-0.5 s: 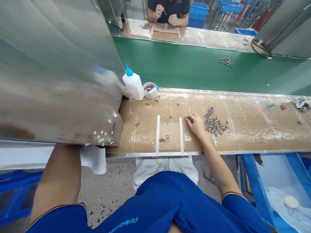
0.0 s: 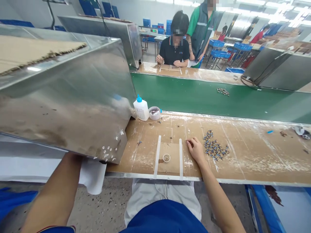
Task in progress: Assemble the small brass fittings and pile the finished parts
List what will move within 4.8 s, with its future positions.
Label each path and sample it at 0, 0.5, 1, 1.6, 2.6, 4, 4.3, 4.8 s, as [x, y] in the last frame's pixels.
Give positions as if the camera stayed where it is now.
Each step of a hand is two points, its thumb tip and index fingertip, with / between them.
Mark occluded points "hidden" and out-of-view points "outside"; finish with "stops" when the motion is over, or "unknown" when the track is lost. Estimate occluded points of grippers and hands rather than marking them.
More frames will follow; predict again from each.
thin wooden toothpick: hidden hidden hidden [170, 158] [166, 157] [163, 163] [162, 163] [168, 158]
tiny white decal paper: hidden hidden [142, 174] [161, 166] stops
right hand: [187, 141]/[185, 143] [188, 142]/[186, 143] [194, 141]/[192, 142] [170, 158]/[170, 155] [168, 154]/[167, 157] [164, 161]/[163, 164] [163, 161]/[163, 164] [169, 157]/[169, 160]

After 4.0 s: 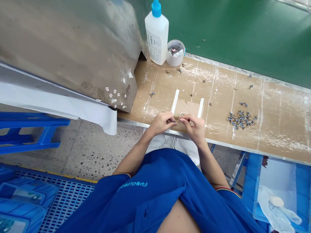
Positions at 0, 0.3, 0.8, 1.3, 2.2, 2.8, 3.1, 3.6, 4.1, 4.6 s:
small metal fitting: [210, 104] [210, 104] [210, 104] [208, 105] [186, 123] [179, 126] stops
thin wooden toothpick: [178, 120] [177, 120] [186, 117] hidden hidden hidden hidden hidden hidden hidden
left hand: [177, 123]/[172, 124] [177, 123]/[172, 124] [177, 123]/[172, 124] [177, 123]/[171, 124] [179, 125]/[174, 128] [179, 127]/[174, 129] [179, 128]/[173, 129] [177, 129]/[172, 131] [178, 126]/[178, 127] [176, 127]/[174, 131]
right hand: [180, 118]/[178, 121] [179, 119]/[177, 122] [188, 116]/[186, 118] [208, 106]/[204, 105] [186, 124]/[186, 124] [180, 127]/[178, 127] [179, 128]/[178, 130] [178, 129]/[178, 132] [179, 126]/[180, 127] [177, 128]/[179, 131]

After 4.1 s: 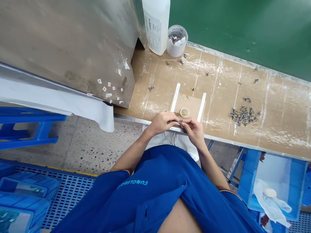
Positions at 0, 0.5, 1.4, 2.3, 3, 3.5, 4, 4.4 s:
left hand: [179, 123]/[178, 124] [176, 123]/[174, 127] [178, 124]/[175, 127] [173, 122]/[171, 127] stops

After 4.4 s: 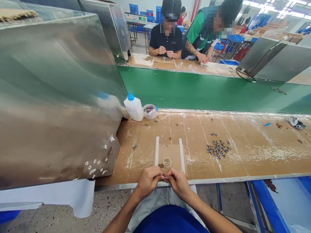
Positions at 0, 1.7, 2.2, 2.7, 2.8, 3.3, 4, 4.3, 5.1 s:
thin wooden toothpick: hidden [219, 152] [219, 152] [220, 154] [219, 154] [222, 157] [172, 165] [166, 166] [171, 171]
tiny white decal paper: hidden hidden hidden hidden [56, 198] [144, 193] [163, 179] [167, 177] [168, 177]
right hand: [164, 175]/[165, 181] [222, 153]/[218, 153] [222, 153]/[219, 152] [222, 154]/[221, 154] [222, 154]/[221, 154] [226, 157]/[224, 156] [174, 166]/[173, 163] [169, 164]/[167, 165] [174, 168]/[172, 171]

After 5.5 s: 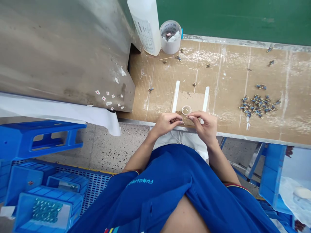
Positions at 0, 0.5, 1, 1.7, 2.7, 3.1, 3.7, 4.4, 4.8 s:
small metal fitting: [208, 65] [208, 65] [208, 65] [208, 65] [206, 70] [214, 79] [190, 123] [184, 124] [182, 125]
thin wooden toothpick: [186, 116] [184, 117] [184, 118] [199, 86] hidden hidden hidden hidden hidden
right hand: [189, 116]/[186, 119] [187, 116]/[184, 119] [188, 116]/[184, 119] [196, 89]/[195, 88] [207, 70]/[206, 71] [210, 81]/[211, 82] [190, 122]/[190, 121] [184, 125]/[184, 125] [181, 125]/[184, 128]

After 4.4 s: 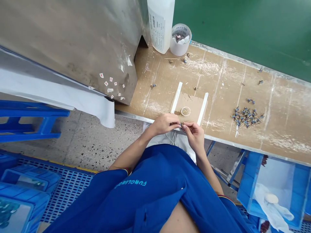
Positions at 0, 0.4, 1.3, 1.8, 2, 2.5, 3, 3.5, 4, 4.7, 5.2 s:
small metal fitting: [182, 124] [179, 124] [180, 121] [181, 119] [184, 118] [185, 118] [182, 119] [182, 128] [193, 123] hidden hidden
left hand: [181, 125]/[178, 128] [180, 124]/[177, 128] [180, 124]/[178, 128] [180, 122]/[177, 127] [181, 123]/[179, 126] [181, 122]/[178, 127] [179, 123]/[176, 129] [178, 124]/[176, 127] [184, 116]/[176, 120] [190, 96]/[175, 105] [201, 86]/[203, 79]
right hand: [182, 125]/[182, 125] [179, 125]/[181, 128] [180, 124]/[181, 127] [180, 124]/[181, 128] [183, 123]/[181, 126] [182, 124]/[182, 129] [181, 124]/[180, 130] [180, 123]/[180, 125] [239, 124]/[235, 124] [267, 115]/[259, 111] [287, 115]/[293, 114]

